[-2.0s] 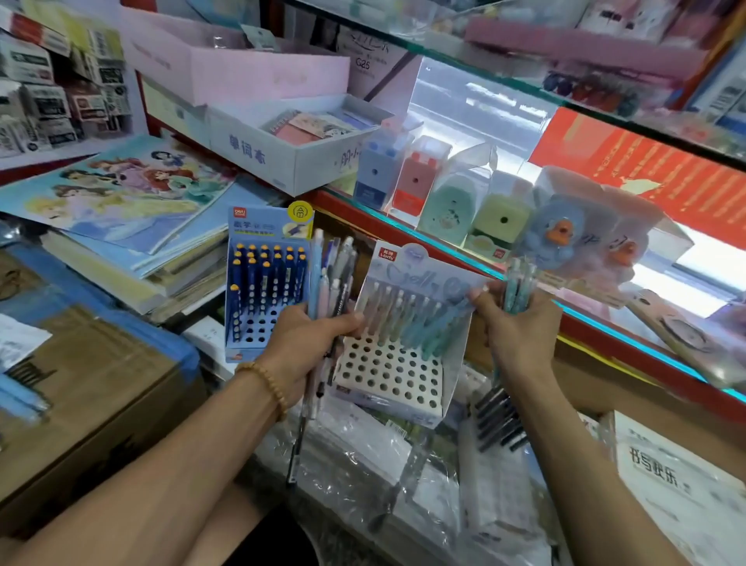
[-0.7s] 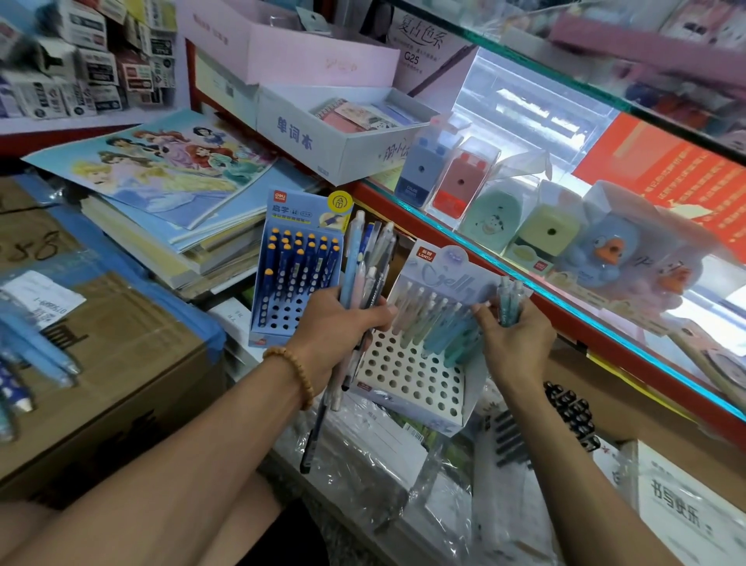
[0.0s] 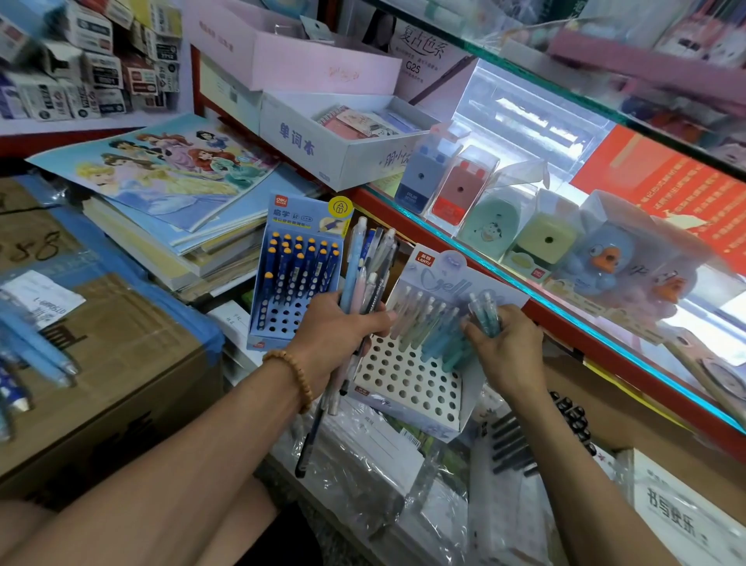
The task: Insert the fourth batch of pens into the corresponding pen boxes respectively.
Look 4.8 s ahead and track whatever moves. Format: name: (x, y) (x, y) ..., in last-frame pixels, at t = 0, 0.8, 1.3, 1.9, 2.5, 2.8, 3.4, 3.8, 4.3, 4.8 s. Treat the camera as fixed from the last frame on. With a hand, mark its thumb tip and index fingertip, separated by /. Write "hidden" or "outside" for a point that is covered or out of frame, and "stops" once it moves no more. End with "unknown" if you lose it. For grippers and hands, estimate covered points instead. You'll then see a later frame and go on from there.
bunch of assorted pens: (356, 313) (350, 314) (356, 321) (368, 317) (384, 322) (387, 325) (386, 327) (387, 326) (414, 347) (377, 328)
teal gel pen: (484, 324) (451, 326) (430, 317) (506, 344) (486, 349) (483, 351) (481, 352) (477, 352) hidden hidden
teal gel pen: (495, 327) (474, 338) (447, 341) (575, 362) (539, 352) (532, 347) (532, 352) (517, 351) (486, 340) (486, 322)
left hand: (392, 313)/(385, 314) (394, 323)/(383, 319) (397, 343)/(384, 337) (412, 328)/(406, 324) (425, 335)/(415, 331) (430, 338)/(416, 334) (429, 341)/(415, 336) (430, 342)/(418, 338) (461, 370)/(443, 364) (420, 339)/(411, 340)
right hand: (463, 317)/(472, 324) (473, 292)/(455, 305) (449, 282)/(421, 284) (540, 314)/(543, 319) (508, 324)/(514, 333) (500, 325)/(504, 322) (498, 329)/(504, 336) (483, 333)/(493, 353) (506, 293)/(493, 309) (528, 307)/(523, 307)

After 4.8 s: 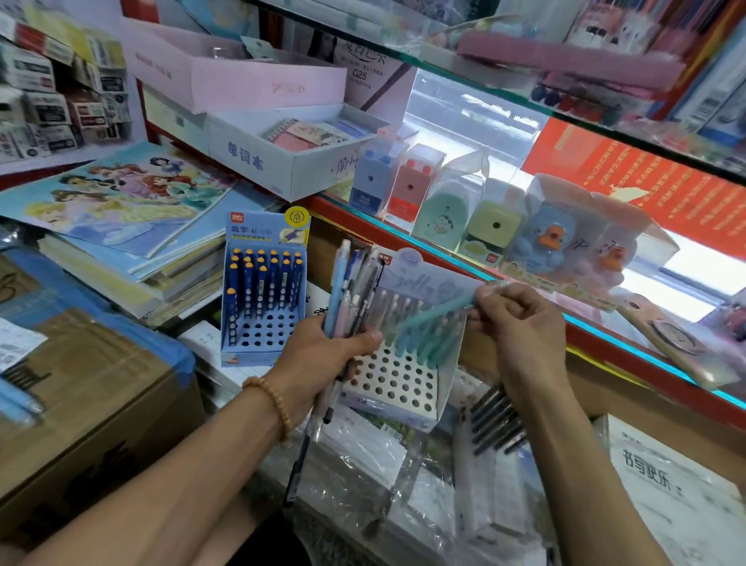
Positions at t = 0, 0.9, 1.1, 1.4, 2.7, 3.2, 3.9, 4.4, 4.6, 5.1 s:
bunch of assorted pens: (338, 329) (341, 335) (333, 340) (319, 335) (411, 378) (408, 396) (396, 381) (344, 340) (379, 363) (441, 430)
teal gel pen: (443, 310) (431, 346) hidden hidden hidden hidden hidden hidden hidden hidden
black gel pen: hidden hidden hidden (343, 328) (606, 443) (546, 432) hidden hidden hidden hidden
black gel pen: hidden hidden hidden hidden hidden hidden (442, 497) (475, 460) (544, 435) (589, 430)
left hand: (380, 335)/(373, 337) (384, 322)/(381, 335) (376, 318)/(362, 337) (366, 321)/(349, 325) (454, 382)/(446, 379) (446, 394)/(439, 391) (429, 361)/(423, 363) (380, 324)/(369, 327) (420, 359)/(416, 355) (480, 434)/(472, 433)
right hand: (479, 292)/(476, 292) (436, 341)/(448, 344) (352, 397)/(363, 400) (365, 402)/(362, 415) (604, 439)/(607, 446) (543, 432)/(552, 446) (507, 449)/(505, 455) (500, 474)/(493, 471) (546, 443)/(546, 442) (633, 421)/(624, 416)

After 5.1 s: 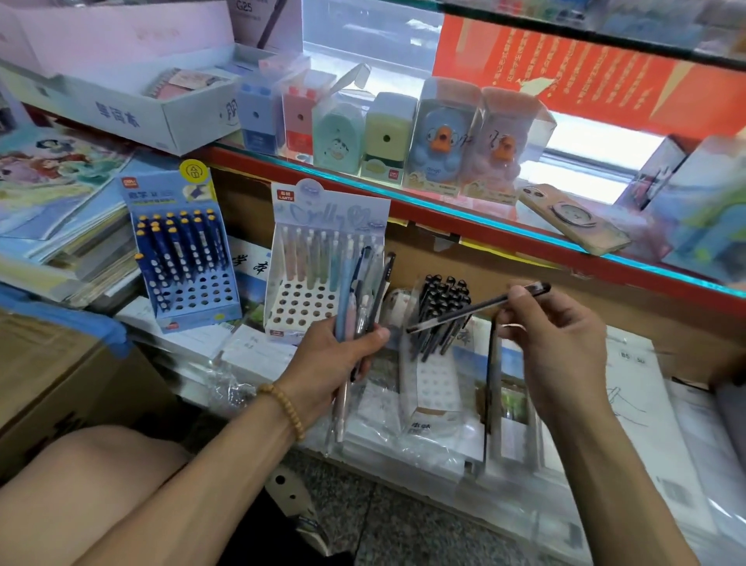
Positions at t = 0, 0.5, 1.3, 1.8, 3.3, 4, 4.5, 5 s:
bunch of assorted pens: (353, 338) (348, 336) (357, 344) (362, 356) (344, 359) (222, 324) (208, 307) (215, 305)
black gel pen: (478, 308) (480, 331) (452, 338) hidden hidden hidden hidden hidden
black gel pen: (378, 309) (369, 311) (385, 325) (439, 318) hidden hidden hidden hidden
translucent pale green gel pen: hidden hidden hidden hidden (378, 317) (337, 245) (317, 254) (295, 256)
dark blue pen with white spots: hidden hidden hidden hidden hidden (230, 271) (218, 253) (230, 255)
left hand: (386, 334)/(383, 335) (380, 335)/(377, 335) (394, 347)/(386, 347) (405, 358)/(394, 360) (388, 365)/(388, 361) (253, 292)/(262, 306) (241, 280)/(252, 296) (250, 283)/(263, 296)
right hand: (511, 291)/(504, 289) (485, 317)/(490, 312) (448, 317)/(459, 309) (472, 284)/(468, 285) (391, 284)/(390, 295) (358, 217)/(363, 205) (326, 232)/(325, 230) (290, 222)/(293, 223)

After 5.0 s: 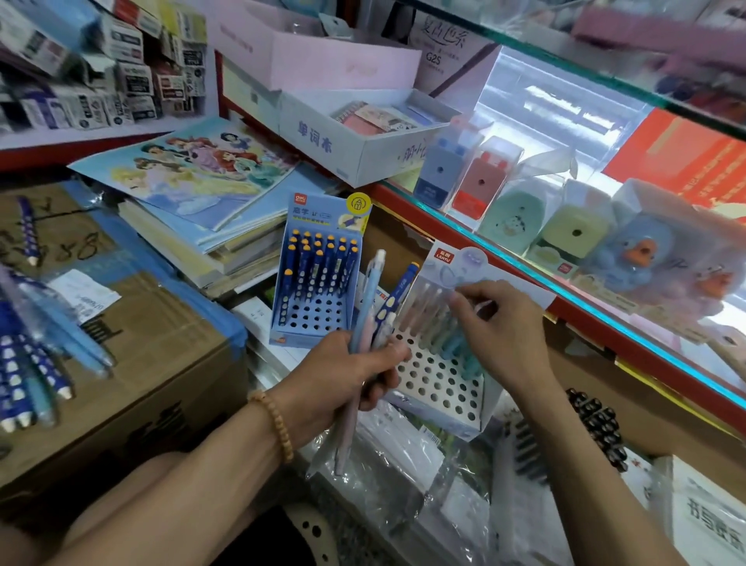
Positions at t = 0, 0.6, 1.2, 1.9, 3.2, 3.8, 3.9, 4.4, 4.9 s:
bunch of assorted pens: (359, 356) (318, 360) (238, 352) (229, 348) (325, 355) (392, 399) (415, 425) (451, 456) (450, 459)
dark blue pen with white spots: (389, 309) (373, 296) (345, 275) (323, 277) hidden hidden hidden hidden hidden
black gel pen: hidden hidden hidden hidden (374, 351) (531, 366) (569, 390) (652, 497) (597, 484)
left hand: (406, 348)/(406, 361) (364, 340)/(365, 341) (278, 310)/(278, 314) (267, 308)/(269, 308) (380, 337)/(378, 339) (448, 378)/(442, 393) (480, 404)/(470, 418) (490, 434)/(501, 434) (488, 432)/(499, 428)
right hand: (453, 291)/(450, 290) (398, 250)/(399, 257) (363, 251)/(362, 249) (327, 253)/(327, 258) (380, 366)/(380, 379) (582, 358)/(563, 349) (619, 381)/(592, 369) (672, 486)/(679, 491) (597, 464)/(608, 479)

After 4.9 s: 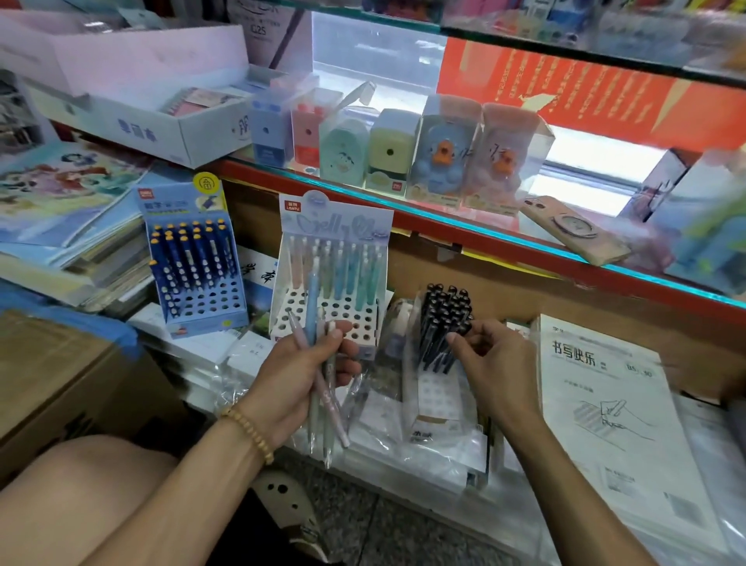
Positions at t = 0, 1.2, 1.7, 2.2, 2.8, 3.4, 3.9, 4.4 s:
bunch of assorted pens: (317, 364) (258, 317) (204, 320) (189, 310) (197, 289) (180, 296) (182, 294) (191, 283)
translucent pale green gel pen: (323, 387) (317, 344) (322, 287) (319, 276) hidden hidden hidden hidden
translucent pink gel pen: hidden hidden (207, 343) (192, 334) (214, 308) (251, 282) (251, 262) (298, 242)
light blue gel pen: hidden (253, 288) (208, 282) (186, 266) (171, 258) (172, 270) (170, 260) (189, 257)
left hand: (341, 332)/(355, 328) (288, 300)/(298, 302) (231, 283)/(250, 295) (189, 262)/(223, 278) (194, 247)/(212, 256) (193, 264)/(210, 273) (192, 266)/(208, 264) (200, 256)/(220, 254)
right hand: (449, 331)/(459, 339) (309, 345)/(312, 360) (325, 267)/(330, 270) (319, 282)/(318, 287) (253, 285)/(257, 302) (271, 281)/(275, 280) (290, 232)/(290, 256) (316, 211)/(315, 204)

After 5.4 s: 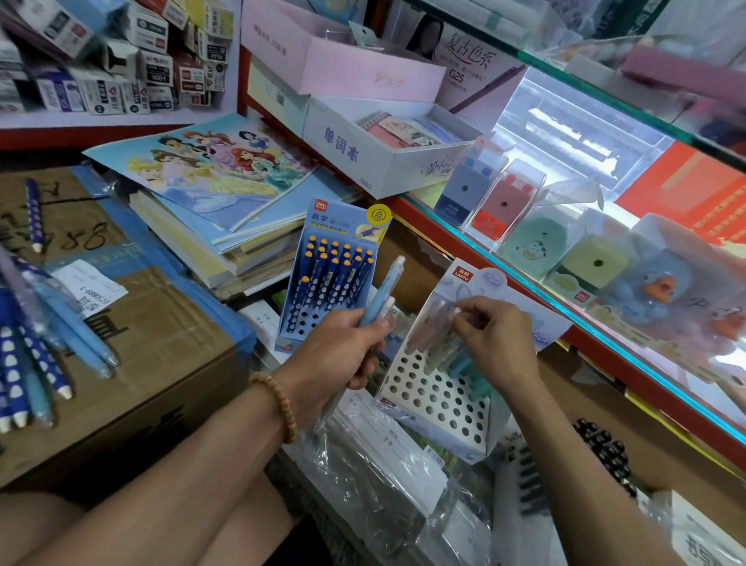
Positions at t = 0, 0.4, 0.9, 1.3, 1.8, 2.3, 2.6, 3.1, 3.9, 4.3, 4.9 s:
bunch of assorted pens: (362, 333) (365, 335) (372, 348) hidden hidden hidden hidden hidden hidden hidden hidden
light blue gel pen: (373, 310) (377, 315) (383, 330) (443, 339) (527, 368) (497, 360) (495, 357) (494, 358) hidden hidden hidden
translucent grey-green gel pen: (350, 373) (352, 369) (357, 383) (373, 403) (409, 400) (409, 397) (407, 396) (405, 394) (434, 426) (498, 361) (472, 354)
left hand: (385, 319)/(395, 328) (385, 325)/(393, 334) (392, 343)/(406, 348) (435, 357)/(440, 374) (438, 368)/(448, 374) (428, 359)/(439, 360) (427, 359)/(434, 354) (427, 361)/(430, 352) (461, 398)/(472, 389) (413, 366)/(426, 369) (380, 364)/(387, 360)
right hand: (456, 314)/(449, 307) (456, 312)/(454, 303) (448, 308)/(441, 301) (483, 313)/(473, 322) (565, 341)/(583, 339) (520, 336)/(530, 328) (517, 333)/(526, 325) (517, 337)/(526, 327) (469, 387)/(474, 366) (530, 339)/(545, 328) (494, 334)/(498, 325)

